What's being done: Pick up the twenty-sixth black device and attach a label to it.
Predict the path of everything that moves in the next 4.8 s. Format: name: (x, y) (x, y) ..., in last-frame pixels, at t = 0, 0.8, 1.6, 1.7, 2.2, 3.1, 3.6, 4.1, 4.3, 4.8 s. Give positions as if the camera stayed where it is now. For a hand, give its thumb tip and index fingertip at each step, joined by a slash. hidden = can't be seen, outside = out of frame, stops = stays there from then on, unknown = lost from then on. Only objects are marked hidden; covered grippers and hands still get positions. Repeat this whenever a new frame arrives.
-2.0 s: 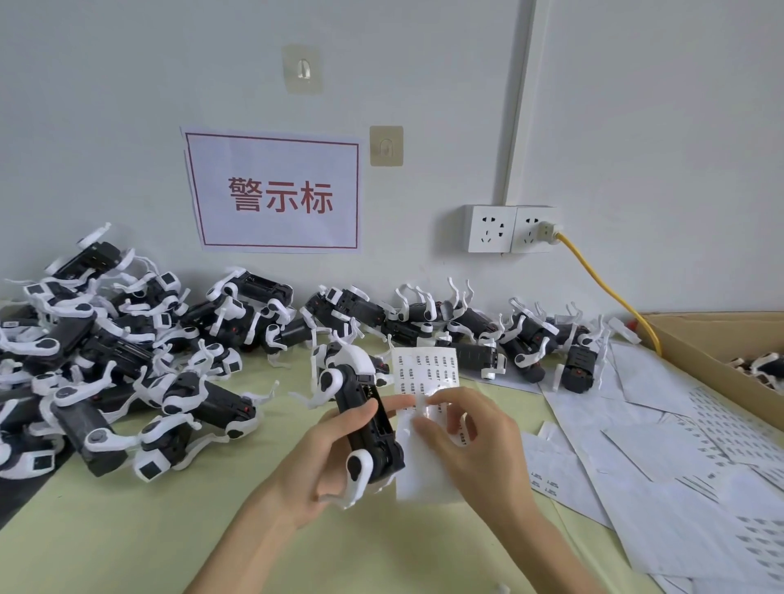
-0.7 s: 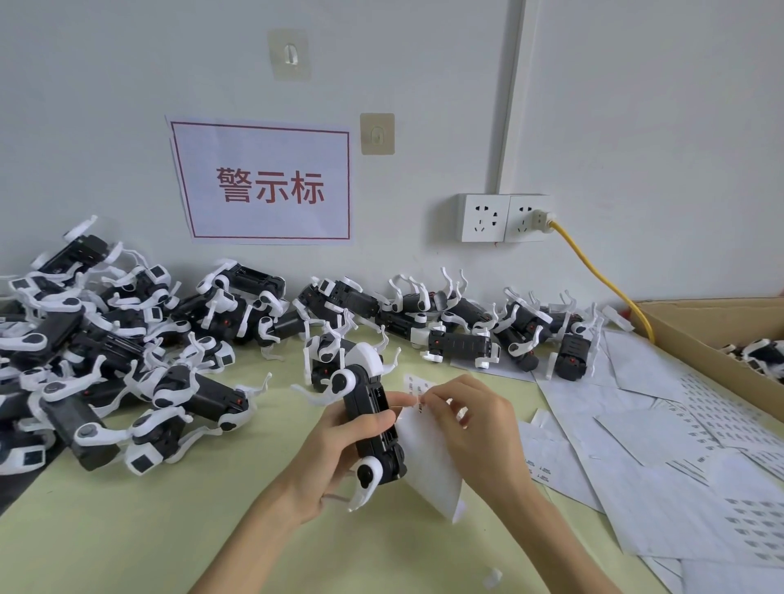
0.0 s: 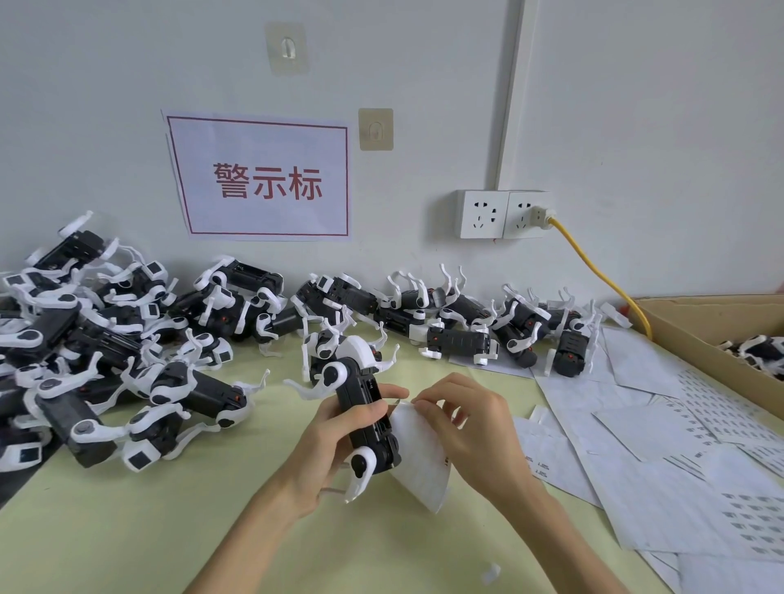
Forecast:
black and white robot dog: (364, 413) (369, 417) (351, 399) (352, 400) (353, 401) (365, 407) (356, 390) (371, 371) (407, 352) (412, 421)
white label sheet: (420, 451) (429, 447) (406, 444) (407, 445) (403, 446) (408, 443) (401, 437) stops
small white label: hidden (442, 390) (418, 404) (420, 400) (417, 390) (426, 387) hidden hidden hidden hidden
left hand: (386, 406)/(408, 396) (395, 412)/(410, 400) (376, 387)/(390, 395) (375, 387)/(389, 393) (369, 380)/(385, 387) (391, 402)/(393, 396) (341, 362)/(375, 349) (357, 361)/(404, 370) (370, 363)/(406, 381) (380, 374)/(411, 395)
right hand: (423, 405)/(415, 411) (445, 385)/(443, 389) (424, 393)/(433, 405) (431, 391)/(430, 406) (411, 396)/(411, 408) (428, 387)/(427, 397) (374, 447)/(402, 372) (410, 405)/(438, 344) (454, 369)/(474, 328) (445, 374)/(441, 354)

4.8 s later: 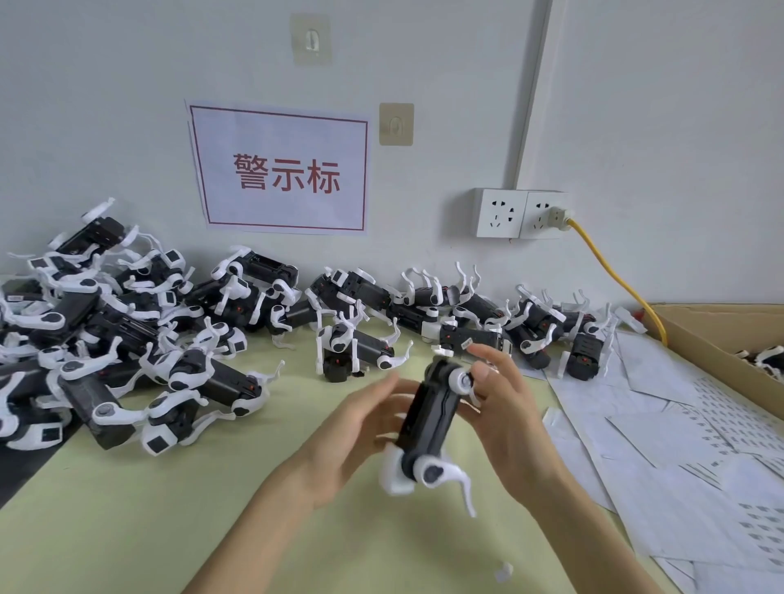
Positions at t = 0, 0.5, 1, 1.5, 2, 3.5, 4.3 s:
black and white robot dog: (429, 416) (422, 427) (417, 425) (420, 426) (422, 426) (423, 433) (418, 432)
left hand: (398, 369)/(427, 391) (426, 416)/(432, 409) (420, 419)/(432, 415) (429, 421)/(429, 409) (430, 422)/(429, 410) (424, 420)/(439, 419) (424, 411)/(444, 414)
right hand: (465, 371)/(459, 351) (479, 367)/(481, 350) (442, 399)/(441, 417) (433, 401)/(435, 409) (436, 398)/(437, 410) (423, 406)/(444, 420) (422, 405)/(451, 428)

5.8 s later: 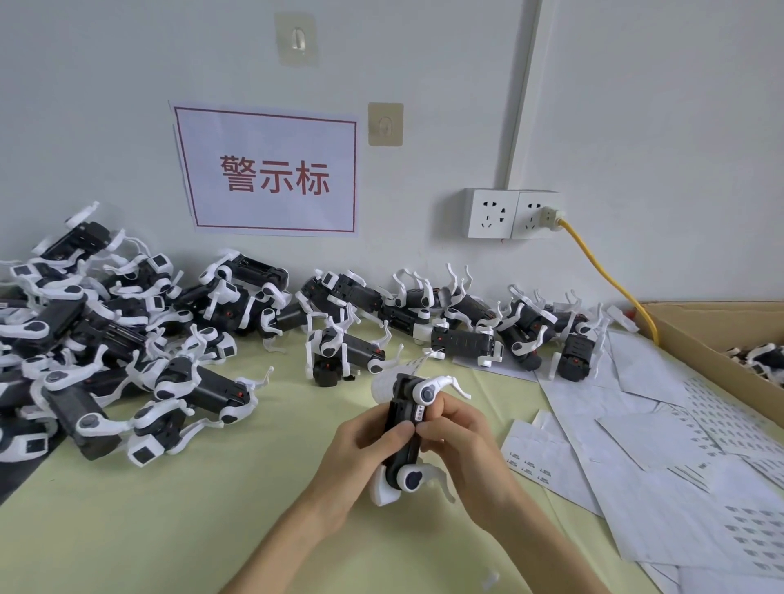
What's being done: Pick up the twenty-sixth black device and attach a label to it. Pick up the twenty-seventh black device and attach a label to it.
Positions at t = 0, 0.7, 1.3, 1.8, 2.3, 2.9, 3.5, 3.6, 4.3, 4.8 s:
black and white robot dog: (404, 435) (400, 458) outside hidden hidden hidden hidden hidden hidden hidden
small white label: (419, 413) (426, 450) hidden hidden hidden hidden hidden hidden hidden hidden
black and white robot dog: (359, 352) (359, 352) (359, 352) (359, 352) (353, 348) (381, 321) (374, 401) (374, 403) (385, 422) (389, 431)
left hand: (412, 422)/(424, 419) (381, 392)/(423, 437) (327, 375)/(365, 394) (313, 379)/(345, 387) (313, 376)/(336, 372) (353, 378)/(381, 388) (344, 366)/(405, 384) (342, 365)/(405, 387) (363, 384)/(420, 406) (381, 395)/(422, 404)
right hand: (419, 434)/(436, 438) (430, 445)/(420, 424) (654, 350)/(598, 322) (404, 350)/(404, 334) (377, 363)/(374, 354) (425, 332)/(389, 321) (385, 408)/(375, 384) (381, 412)/(374, 387) (389, 412)/(402, 423) (395, 406)/(411, 424)

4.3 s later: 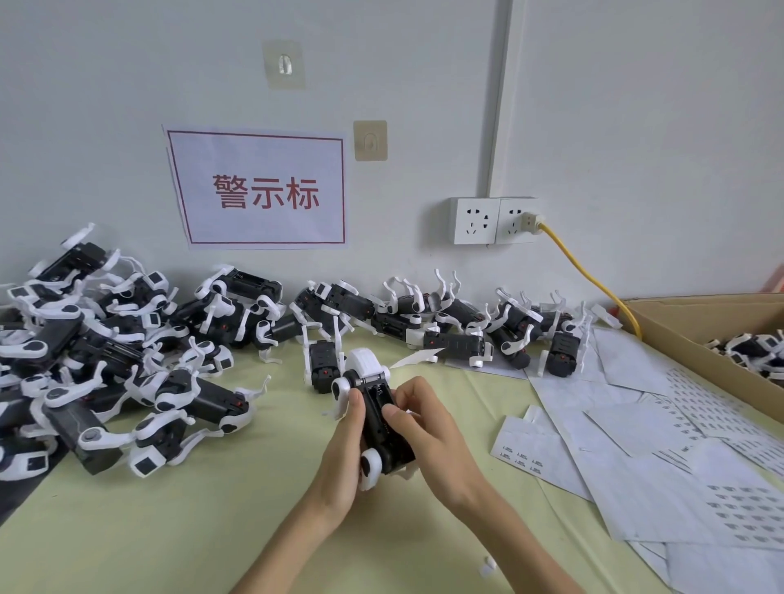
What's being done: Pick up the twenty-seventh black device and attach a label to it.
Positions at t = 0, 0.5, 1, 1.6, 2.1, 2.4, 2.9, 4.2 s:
white label sheet: (413, 360) (413, 360) (413, 360) (413, 360) (397, 384) (405, 369) (405, 386) (388, 388)
black and white robot dog: (381, 420) (385, 428) (374, 421) (311, 389) (327, 395) (339, 399) (348, 402) (336, 399)
left hand: (359, 385)/(415, 405) (376, 394)/(416, 402) (350, 380)/(402, 380) (283, 367)/(307, 453) (339, 380)/(359, 407) (356, 385)/(363, 408) (369, 398)/(378, 384) (344, 397)/(362, 380)
right hand: (385, 409)/(397, 420) (390, 404)/(406, 421) (398, 404)/(396, 418) (402, 423)/(416, 362) (421, 407)/(410, 415) (423, 387)/(434, 397) (421, 386)/(425, 396) (417, 425)/(400, 389)

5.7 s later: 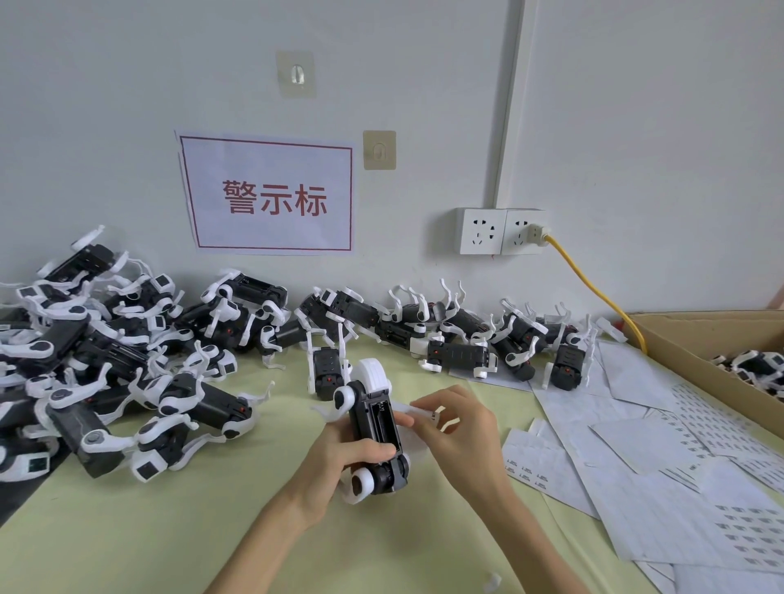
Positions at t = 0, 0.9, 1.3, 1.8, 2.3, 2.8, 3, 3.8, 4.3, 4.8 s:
white label sheet: (410, 420) (420, 444) (417, 440) (417, 447) (417, 448) (418, 452) (418, 452) (413, 412) (415, 430) (414, 459)
left hand: (394, 449)/(410, 421) (402, 461)/(412, 427) (398, 456)/(412, 429) (400, 464)/(415, 430) (400, 453)/(414, 426) (401, 461)/(411, 431) (398, 458)/(411, 429) stops
right hand: (408, 416)/(412, 415) (424, 409)/(418, 415) (413, 414)/(413, 415) (416, 413)/(415, 422) (410, 423)/(414, 426) (422, 419)/(417, 428) (424, 419)/(419, 428) (433, 411)/(436, 387) (412, 417)/(415, 405) (422, 429)/(417, 436)

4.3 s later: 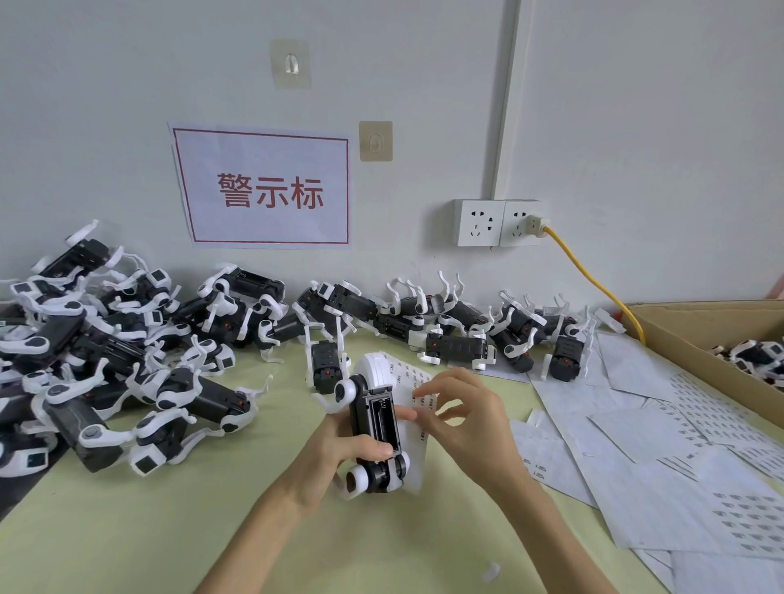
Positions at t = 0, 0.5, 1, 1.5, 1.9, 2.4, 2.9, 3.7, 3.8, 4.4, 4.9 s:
white label sheet: (413, 421) (412, 450) (419, 450) (401, 410) (395, 421) (410, 443) (411, 448) (408, 419) (411, 421) (424, 434) (419, 424)
black and white robot dog: (376, 430) (376, 431) (381, 437) (364, 416) (353, 406) (375, 430) (377, 435) (372, 424) (374, 425) (389, 438) (387, 432)
left hand: (393, 450)/(414, 415) (392, 447)/(415, 421) (396, 461)/(404, 438) (384, 437)/(392, 412) (368, 418)/(382, 395) (389, 450)/(405, 428) (392, 457)/(403, 435) (390, 451)/(404, 426) (389, 450)/(407, 426) (412, 457)/(425, 413) (406, 447)/(422, 403)
right hand: (410, 409)/(413, 397) (420, 420)/(415, 428) (428, 411)/(422, 422) (419, 412)/(422, 391) (410, 422)/(406, 402) (415, 416)/(413, 407) (425, 421)/(420, 424) (421, 413)/(415, 398) (422, 412)/(419, 397) (423, 406)/(422, 402) (429, 410)/(423, 405)

